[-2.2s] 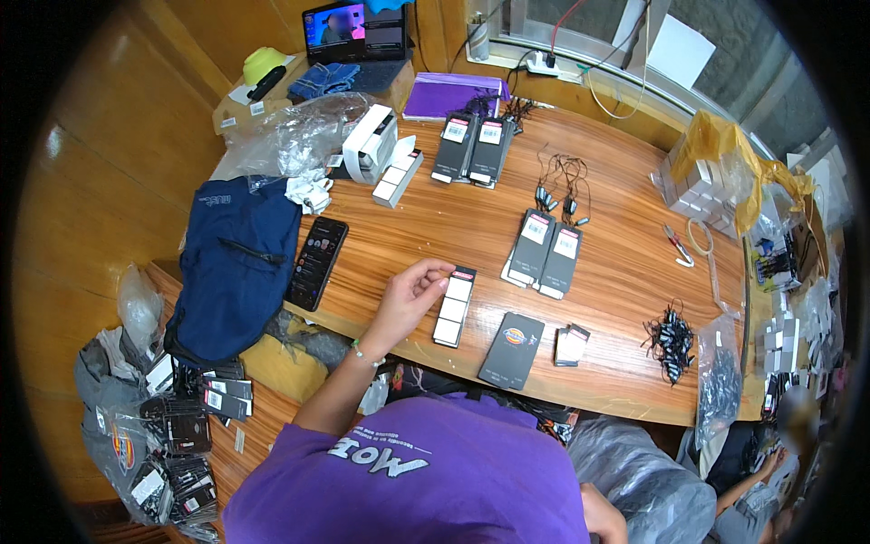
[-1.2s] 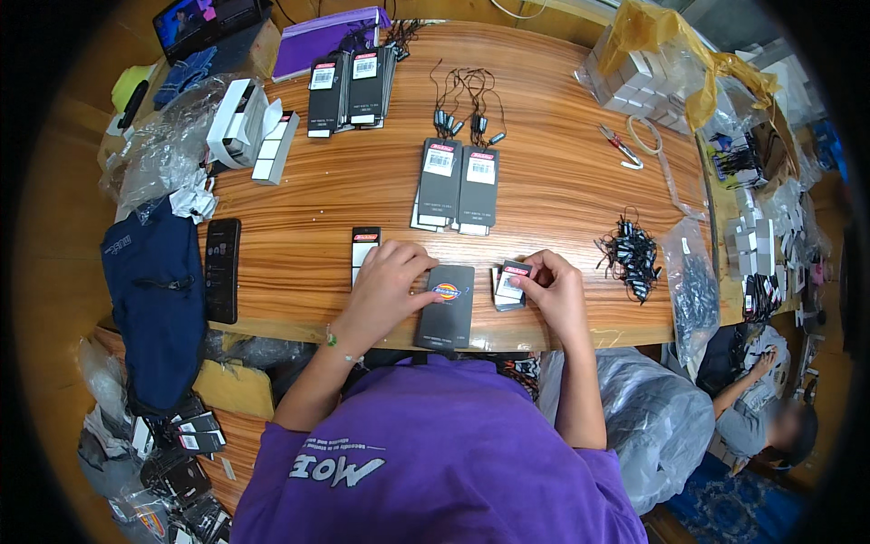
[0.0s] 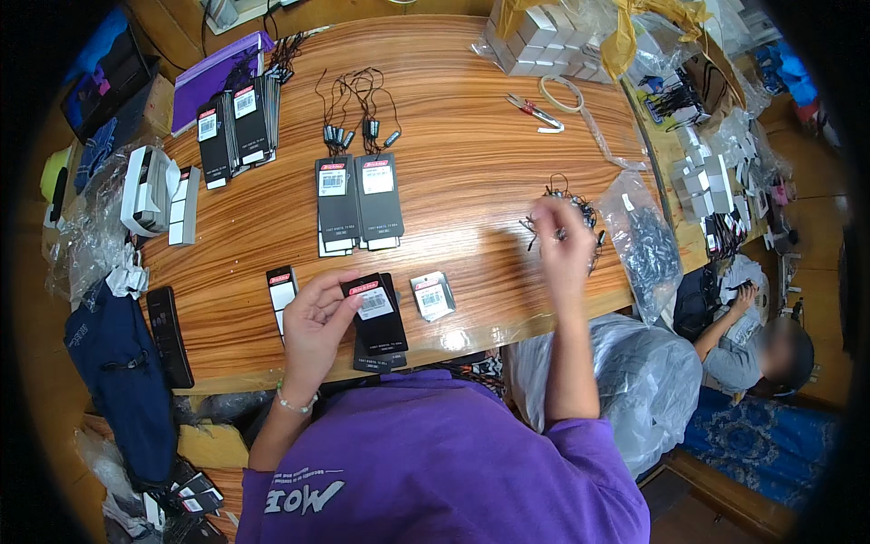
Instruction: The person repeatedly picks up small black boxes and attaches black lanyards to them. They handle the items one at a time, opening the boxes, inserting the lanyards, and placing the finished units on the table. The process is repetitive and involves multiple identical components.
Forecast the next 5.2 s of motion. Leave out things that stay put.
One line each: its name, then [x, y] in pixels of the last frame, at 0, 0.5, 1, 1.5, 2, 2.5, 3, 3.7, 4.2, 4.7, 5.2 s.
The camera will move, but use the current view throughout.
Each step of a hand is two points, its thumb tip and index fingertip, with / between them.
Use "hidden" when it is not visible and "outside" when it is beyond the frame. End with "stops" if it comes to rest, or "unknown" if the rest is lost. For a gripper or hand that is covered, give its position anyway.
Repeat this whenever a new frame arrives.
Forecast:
black Dickies hang tag: [379, 316] [372, 315] [410, 303] [416, 317] [389, 335] [318, 245] [316, 254] [314, 252] [316, 240] [332, 270] [327, 272]
small barcode tag: [370, 298] [366, 298] [412, 304] [413, 318] [389, 331] [320, 235] [321, 239] [326, 238] hidden hidden hidden
black lanyard with plastic seal: hidden [551, 197] [540, 189] [412, 276] [396, 282] [364, 274] [353, 226] [358, 227] [369, 251] [364, 281] [362, 265]
left hand: [357, 300]/[354, 273] [356, 299]/[354, 273] [405, 294]/[416, 283] [418, 307]/[427, 296] [389, 310]/[401, 291] [316, 236]/[309, 206] [327, 239]/[320, 212] [340, 252]/[334, 225] [338, 274]/[341, 257] [342, 286]/[333, 259] [345, 279]/[338, 254]
right hand: [537, 212]/[536, 206] [560, 201]/[568, 204] [549, 203]/[549, 205] [571, 250]/[561, 237] [546, 202]/[557, 194] [377, 241]/[370, 215] [356, 232]/[353, 199] [365, 227]/[361, 184] [365, 246]/[371, 194] [362, 256]/[372, 219] [360, 255]/[357, 245]

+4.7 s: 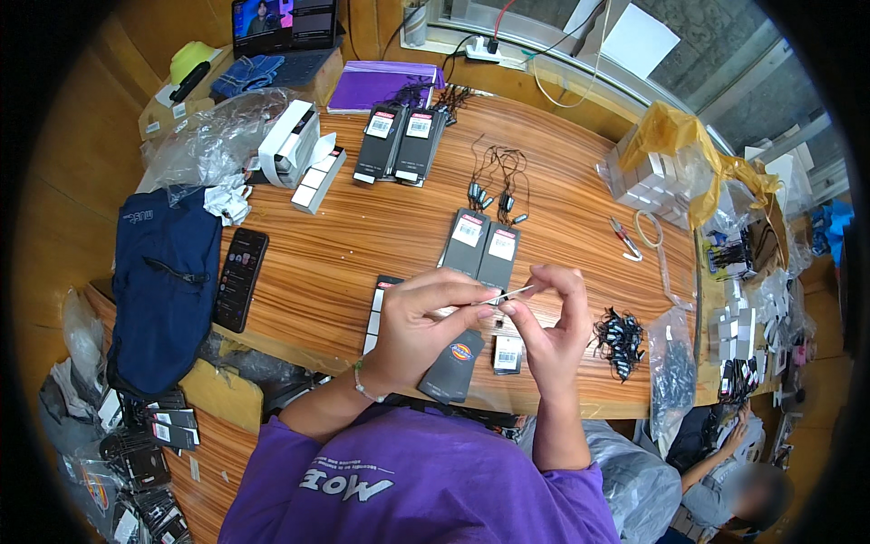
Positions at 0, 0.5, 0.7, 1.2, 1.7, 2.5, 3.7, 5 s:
black Dickies hang tag: [495, 298] [489, 298] [481, 284] [476, 281] [516, 344] [450, 333] hidden [488, 292]
small barcode tag: hidden hidden hidden hidden [513, 342] hidden hidden [492, 288]
black lanyard with plastic seal: [500, 317] [504, 305] [502, 296] [512, 290] [508, 335] [461, 301] [493, 278] [505, 273]
narrow tag with white labels: [379, 310] [379, 310] [379, 310] [379, 310] [379, 310] [432, 304] [433, 240] [479, 280]
left hand: [484, 313]/[492, 291] [485, 309]/[494, 289] [484, 312]/[497, 305] [486, 325]/[497, 316] [425, 311]/[423, 253] [429, 296]/[424, 274] [469, 295]/[484, 283] [482, 298]/[486, 253]
right hand: [505, 298]/[527, 276] [507, 297]/[504, 289] [513, 289]/[512, 296] [509, 289]/[514, 294] [628, 283]/[623, 254] [474, 300]/[481, 264] [508, 272]/[502, 270] [590, 238]/[579, 231]

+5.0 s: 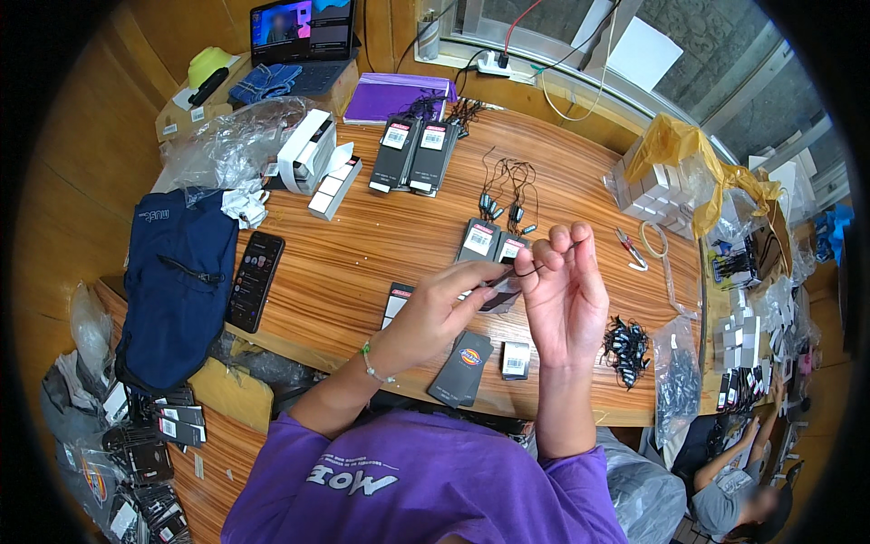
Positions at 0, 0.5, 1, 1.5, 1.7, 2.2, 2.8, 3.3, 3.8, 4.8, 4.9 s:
black Dickies hang tag: [498, 295] [498, 291] [486, 321] [493, 332] [499, 347] [511, 353] hidden hidden [490, 306] [464, 268] [467, 264]
small barcode tag: [502, 291] [500, 292] [489, 317] [495, 330] [502, 343] [511, 347] hidden hidden hidden [471, 249] [473, 244]
black lanyard with plastic seal: [514, 276] [491, 287] [480, 287] [486, 305] [487, 311] [484, 320] [502, 310] [495, 319] [514, 250] [520, 206] [519, 201]
narrow tag with white labels: [489, 283] [472, 291] [456, 288] hidden hidden hidden hidden hidden [486, 306] [449, 307] [454, 300]
left hand: [491, 302]/[496, 259] [500, 302]/[485, 281] [488, 301]/[479, 275] [485, 317]/[485, 294] [488, 322]/[485, 300] [485, 334]/[482, 315] [503, 323]/[495, 302] [495, 334]/[494, 313] [496, 300]/[481, 248] [467, 238]/[479, 222] [469, 234]/[480, 219]
right hand: [593, 243]/[583, 237] [600, 243]/[590, 237] [514, 291]/[533, 266] [502, 311]/[512, 287] [504, 316]/[512, 296] [497, 320]/[509, 301] [536, 299]/[514, 259] [526, 317]/[504, 269] [531, 259]/[508, 281] [551, 171]/[530, 174] [552, 160]/[531, 164]

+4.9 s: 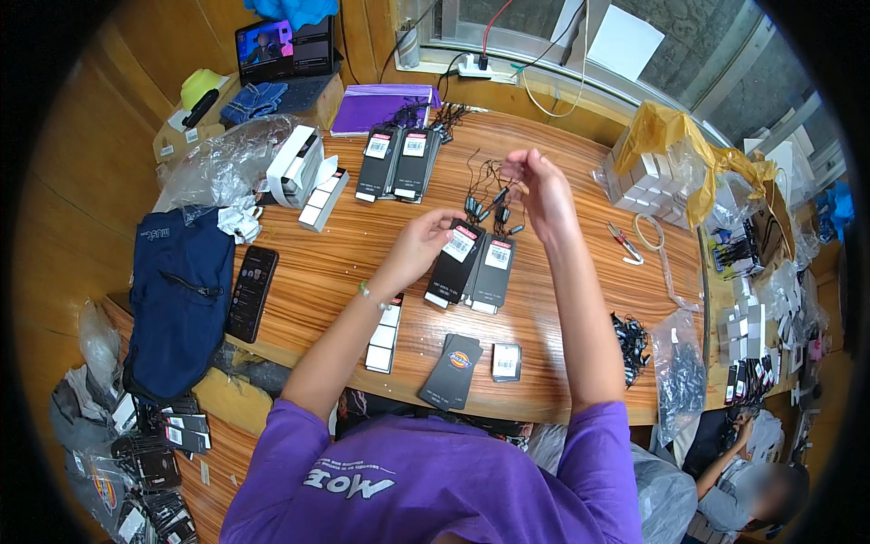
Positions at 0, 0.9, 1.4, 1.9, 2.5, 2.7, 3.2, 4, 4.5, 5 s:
narrow tag with white labels: [436, 299] [454, 292] hidden hidden hidden hidden hidden hidden hidden hidden
black Dickies hang tag: [451, 371] [451, 371] [451, 362] [448, 364] [460, 360] [462, 360] [531, 358] [501, 353] [488, 286] [485, 293]
small barcode tag: [506, 360] [506, 360] [506, 355] [499, 369] [465, 351] [466, 350] [532, 358] [502, 353] [489, 285] [487, 288]
black lanyard with plastic seal: hidden hidden hidden hidden [617, 321] [632, 312] [555, 332] [513, 317] [527, 313] [509, 290]
left hand: [454, 234]/[464, 218] [451, 283]/[454, 260] [452, 366]/[458, 324] [448, 350]/[449, 327] [455, 342]/[457, 321] [458, 344]/[462, 323] [530, 358]/[536, 351] [497, 349]/[504, 339] [481, 285]/[482, 269] [484, 290]/[486, 276]
right hand: [531, 154]/[511, 159] [503, 158]/[511, 155] [513, 358]/[523, 338] [502, 364]/[510, 352] [623, 313]/[626, 308] [634, 307]/[638, 306] [560, 337]/[563, 318] [619, 306]/[614, 290] [530, 304]/[534, 289] [505, 303]/[519, 272]

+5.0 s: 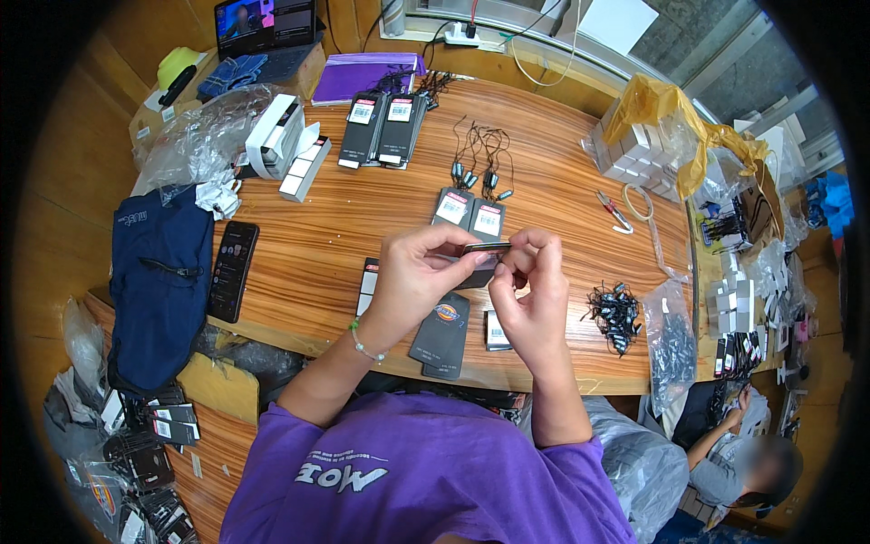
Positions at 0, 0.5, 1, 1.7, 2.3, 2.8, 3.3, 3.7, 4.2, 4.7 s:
black Dickies hang tag: [478, 262] [476, 259] [478, 260] [494, 270] [500, 309] [532, 294] [456, 306] [482, 302] [465, 297] [460, 311]
small barcode tag: [483, 256] [485, 256] [488, 256] [492, 279] [497, 308] [532, 295] hidden hidden hidden hidden
black lanyard with plastic seal: [504, 258] [495, 286] [495, 289] [498, 271] [497, 324] [534, 308] [476, 307] [484, 297] [484, 277] [482, 291]
narrow tag with white labels: [368, 288] [368, 288] [368, 288] [368, 288] [368, 288] [368, 288] [450, 257] [457, 258] [464, 244] [478, 251]
left hand: [478, 259]/[479, 244] [480, 266]/[482, 253] [483, 269]/[486, 256] [484, 281]/[488, 267] [462, 286]/[468, 244] [375, 296]/[374, 255] [445, 252]/[446, 236] [467, 263]/[467, 249] [465, 272]/[481, 259] [476, 260]/[480, 244]
right hand: [500, 272]/[515, 240] [501, 267]/[514, 237] [502, 264]/[516, 234] [500, 275]/[503, 264] [616, 257]/[609, 245] [620, 267]/[626, 255] [488, 264]/[501, 231] [492, 260]/[511, 227] [500, 256]/[513, 221] [497, 251]/[506, 216]

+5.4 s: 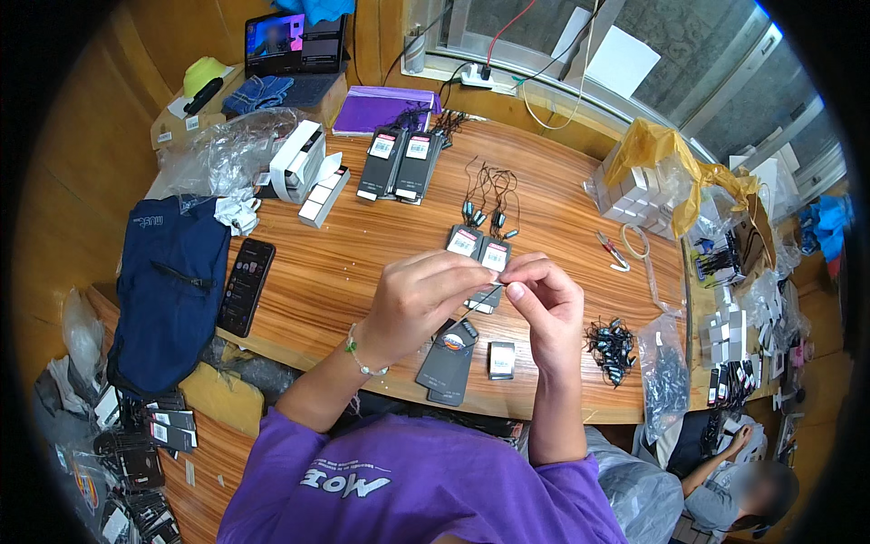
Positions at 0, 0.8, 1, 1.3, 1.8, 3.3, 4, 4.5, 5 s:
black Dickies hang tag: [459, 335] [494, 311] [485, 295] [482, 308] [485, 313] [486, 328] [485, 335] [483, 330] [470, 323]
small barcode tag: hidden [505, 311] [489, 300] [488, 306] [487, 309] [490, 327] [489, 332] [487, 329] hidden
black lanyard with plastic seal: [464, 318] [494, 304] [485, 289] [481, 282] [481, 282] [486, 300] stops
narrow tag with white labels: [485, 280] [473, 308] [460, 296] [446, 288] [445, 292] [445, 294] [446, 297] hidden hidden
left hand: [479, 289]/[487, 279] [490, 316]/[488, 296] [481, 300]/[479, 283] [483, 292]/[483, 269] [480, 290]/[484, 271] [480, 306]/[487, 293] stops
right hand: [507, 287]/[507, 281] [609, 252]/[597, 248] [591, 263]/[586, 256] [520, 281]/[529, 268] [502, 296]/[515, 275] [503, 315]/[513, 288] [504, 318]/[516, 285] [504, 301]/[515, 276] [512, 306]/[516, 276]

